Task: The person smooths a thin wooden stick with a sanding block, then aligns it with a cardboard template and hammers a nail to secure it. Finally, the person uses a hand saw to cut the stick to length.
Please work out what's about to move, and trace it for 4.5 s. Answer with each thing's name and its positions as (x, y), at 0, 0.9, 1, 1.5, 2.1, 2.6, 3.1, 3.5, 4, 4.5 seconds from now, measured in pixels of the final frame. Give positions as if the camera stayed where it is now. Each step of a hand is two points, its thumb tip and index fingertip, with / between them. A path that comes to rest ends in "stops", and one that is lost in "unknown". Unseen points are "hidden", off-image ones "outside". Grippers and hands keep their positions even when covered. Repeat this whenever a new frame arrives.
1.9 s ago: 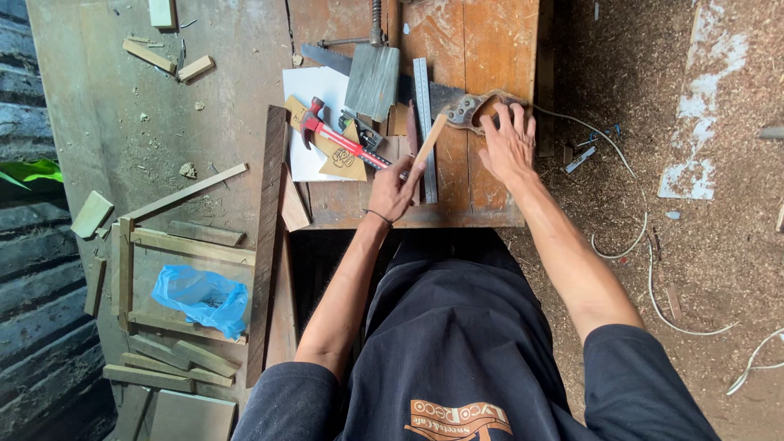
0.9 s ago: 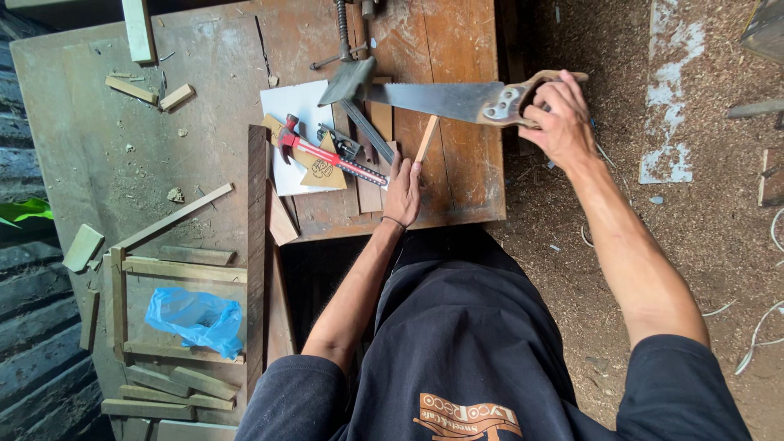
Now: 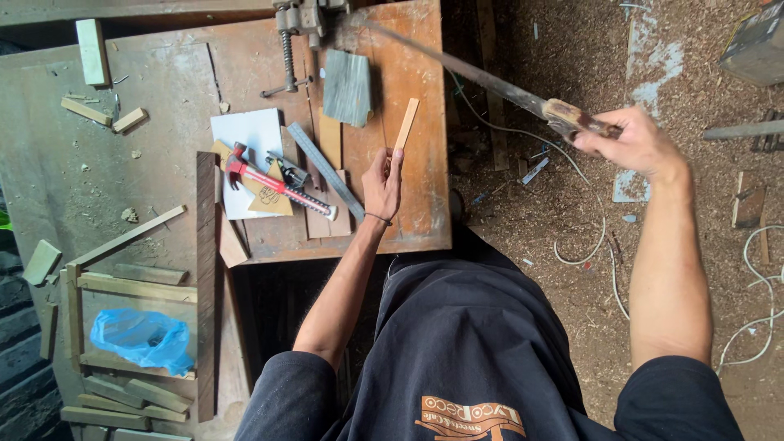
thin wooden stick: (403, 134) (422, 76) (427, 75) (436, 75) (438, 71) stops
hand saw with wooden handle: (500, 88) (492, 38) (489, 30) (481, 46) (459, 61) (455, 70) (457, 83) (459, 81) (454, 83) (453, 88)
left hand: (398, 150)/(398, 164) (425, 100)/(422, 71) (428, 97)/(427, 69) (434, 94)/(431, 69) (436, 89)/(431, 64) stops
right hand: (576, 148)/(577, 145) (468, 151)/(484, 132) (465, 143)/(482, 125) (477, 116)/(480, 128) (458, 125)/(459, 143) (451, 138)/(453, 155) (452, 146)/(451, 160) (455, 149)/(456, 164) (452, 152)/(453, 168) (450, 156)/(451, 170)

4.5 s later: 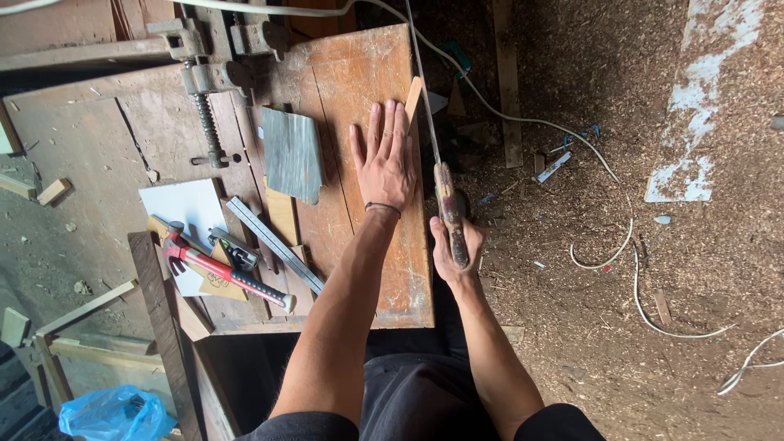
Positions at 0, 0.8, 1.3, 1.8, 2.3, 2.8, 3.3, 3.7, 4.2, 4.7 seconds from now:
thin wooden stick: (408, 111) (409, 102) (411, 102) stops
hand saw with wooden handle: (432, 134) (434, 151) (452, 154) (440, 129) (437, 123) (440, 121) (439, 134) (441, 138) (436, 127) (437, 137)
right hand: (436, 218)/(440, 233) (436, 226)/(440, 242) (449, 237)/(449, 247) (442, 212)/(446, 229) (438, 210)/(445, 229) (439, 206)/(445, 225) (440, 217)/(445, 235) (441, 223)/(445, 239) (437, 210)/(444, 230) (439, 221)/(443, 236)

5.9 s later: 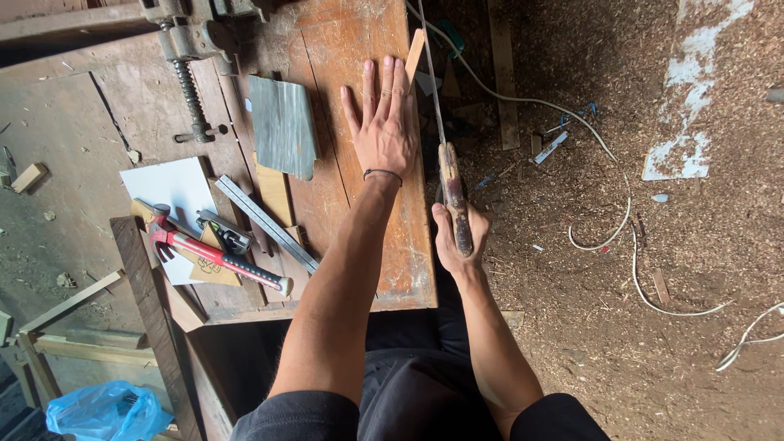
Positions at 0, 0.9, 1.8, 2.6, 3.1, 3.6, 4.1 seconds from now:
hand saw with wooden handle: (439, 115) (437, 89) (435, 84) (429, 60) (437, 87) (429, 46) (432, 55)
right hand: (437, 208)/(443, 226) (449, 180)/(453, 197) (441, 175)/(447, 194) (440, 164)/(444, 181) (441, 163)/(445, 182) (438, 150)/(444, 172) (438, 157)/(444, 177)

